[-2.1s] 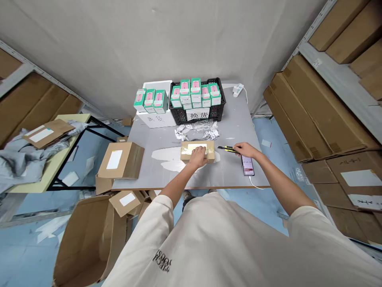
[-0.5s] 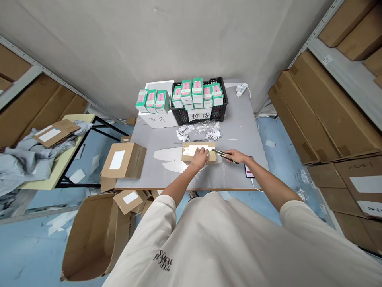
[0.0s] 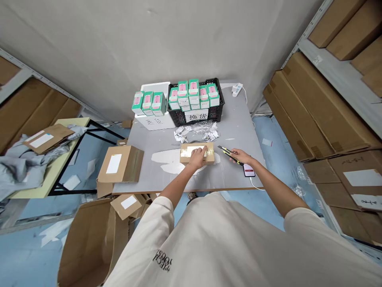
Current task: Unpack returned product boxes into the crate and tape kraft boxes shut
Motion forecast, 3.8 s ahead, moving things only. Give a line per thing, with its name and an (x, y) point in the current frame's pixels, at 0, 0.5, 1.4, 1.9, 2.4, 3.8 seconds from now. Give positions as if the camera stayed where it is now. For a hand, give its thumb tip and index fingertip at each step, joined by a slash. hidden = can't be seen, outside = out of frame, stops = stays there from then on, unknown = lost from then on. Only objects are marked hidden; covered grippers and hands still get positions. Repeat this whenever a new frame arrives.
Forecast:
small kraft shipping box: (197, 153) (197, 152) (196, 150) (196, 152) (195, 154) (186, 155)
black and yellow utility knife: (230, 155) (225, 154) (222, 150) (221, 143) (205, 146) (204, 154)
left hand: (206, 161)/(206, 149) (201, 152)/(203, 144) (201, 150)/(203, 142) (202, 156)/(200, 147) (191, 162)/(192, 156) (192, 166)/(198, 153)
right hand: (228, 154)/(230, 156) (225, 157)/(222, 153) (226, 153)/(224, 148) (220, 145)/(220, 141) (205, 149)/(205, 147) (204, 153)/(206, 154)

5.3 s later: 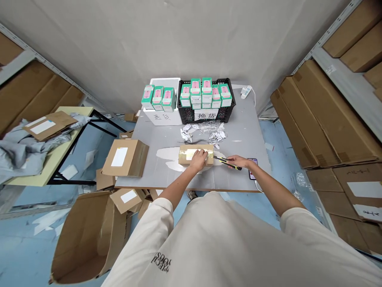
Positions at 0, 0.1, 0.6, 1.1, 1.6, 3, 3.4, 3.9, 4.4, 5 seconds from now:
black and yellow utility knife: (230, 163) (230, 162) (226, 158) (224, 157) (222, 156) (234, 160) stops
left hand: (205, 164)/(208, 155) (206, 164)/(209, 153) (203, 155)/(206, 148) (203, 153)/(205, 146) (204, 152)/(206, 145) (187, 158)/(184, 151) (184, 160)/(179, 148) (182, 160)/(179, 149) (181, 161)/(182, 156) (185, 171)/(193, 161)
right hand: (226, 163)/(228, 166) (227, 161)/(228, 165) (226, 160)/(223, 156) (225, 161)/(221, 155) (223, 159)/(220, 153) (220, 155)/(219, 149) (211, 155)/(212, 149) (206, 150)/(206, 142) (204, 148)/(206, 143) (200, 155)/(207, 143)

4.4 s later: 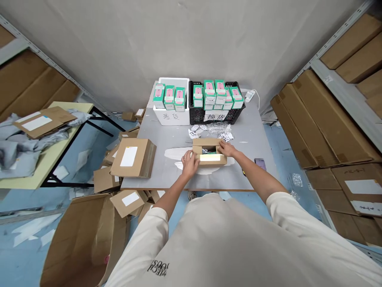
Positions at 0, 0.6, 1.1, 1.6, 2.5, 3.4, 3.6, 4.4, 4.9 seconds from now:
green and white product box: hidden (208, 159) (208, 159) (208, 159) hidden (200, 155) (204, 146) (241, 156) (236, 164)
left hand: (198, 160)/(197, 156) (200, 171)/(209, 160) (199, 169)/(194, 153) (197, 168)/(199, 145) (197, 167)/(195, 145) (196, 168)/(194, 145) (196, 168)/(194, 145) (199, 167)/(197, 148) (201, 162)/(193, 149)
right hand: (218, 148)/(218, 143) (214, 155)/(220, 143) (217, 154)/(220, 144) (229, 152)/(230, 144) unknown

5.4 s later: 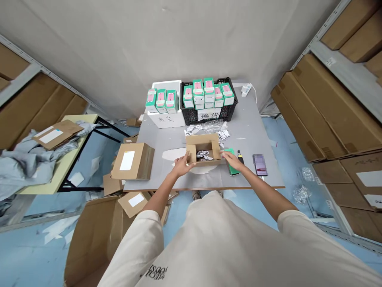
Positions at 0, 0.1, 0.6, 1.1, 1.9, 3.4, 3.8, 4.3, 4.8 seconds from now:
small kraft shipping box: (203, 151) (203, 151) (202, 152) (183, 140) (175, 141) stops
green and white product box: (231, 161) (231, 161) (231, 161) (231, 161) (231, 161) (227, 154) (222, 153) (216, 156) (213, 154)
left hand: (195, 165)/(190, 152) (194, 160)/(189, 151) (188, 159)/(186, 154) (167, 151)/(166, 145) (178, 154)/(181, 146) (226, 160)/(222, 155) (218, 159)/(215, 152) (212, 162)/(211, 150) (212, 161)/(209, 147)
right hand: (223, 154)/(220, 153) (220, 156)/(218, 154) (215, 157)/(216, 152) (193, 148)/(192, 145) (197, 149)/(193, 145) (232, 160)/(233, 153) (224, 159)/(221, 145) (216, 161)/(212, 150) (218, 145)/(219, 140)

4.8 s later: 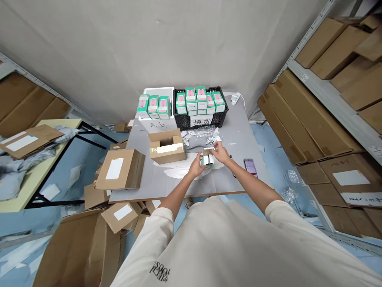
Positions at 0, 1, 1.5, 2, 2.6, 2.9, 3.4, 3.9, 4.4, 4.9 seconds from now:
pale green bottle: hidden (207, 159) (207, 159) (205, 158) (209, 152) (222, 140) (224, 150) (220, 148) (218, 143) (214, 144)
left hand: (206, 167)/(202, 152) (206, 165)/(207, 159) (204, 165)/(204, 158) (205, 166)/(204, 155) (204, 165)/(201, 148) (204, 165)/(202, 149) (219, 160)/(217, 150) (223, 152)/(220, 146) (218, 147)/(214, 139) (216, 151)/(211, 139)
right hand: (211, 151)/(212, 145) (215, 158)/(210, 156) (209, 158)/(207, 159) (206, 163)/(206, 155) (212, 150)/(214, 142) (226, 140)/(229, 134) (228, 145)/(230, 141) (225, 146)/(221, 141) (222, 147)/(220, 140) (218, 144)/(218, 143)

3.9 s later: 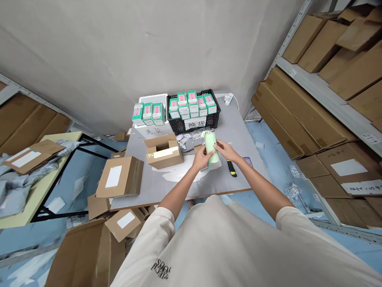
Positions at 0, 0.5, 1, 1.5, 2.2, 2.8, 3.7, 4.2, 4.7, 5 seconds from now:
pale green bottle: (211, 147) (209, 143) (205, 144) (203, 144) (201, 145) (202, 142) (203, 147) (204, 146) (204, 151) (204, 156)
left hand: (214, 151)/(212, 146) (209, 147)/(205, 140) (208, 151)/(202, 140) (206, 151)/(200, 140) (205, 148)/(199, 140) (199, 143)/(197, 139) (208, 155)/(201, 143) (203, 156)/(199, 144) (198, 162)/(197, 157) (196, 164)/(196, 157)
right hand: (214, 145)/(212, 141) (212, 146)/(211, 140) (209, 145)/(209, 144) (207, 144)/(208, 142) (206, 144)/(206, 139) (205, 145)/(206, 140) (204, 143)/(206, 132) (207, 143)/(208, 133) (207, 148)/(208, 139) (205, 156)/(204, 146)

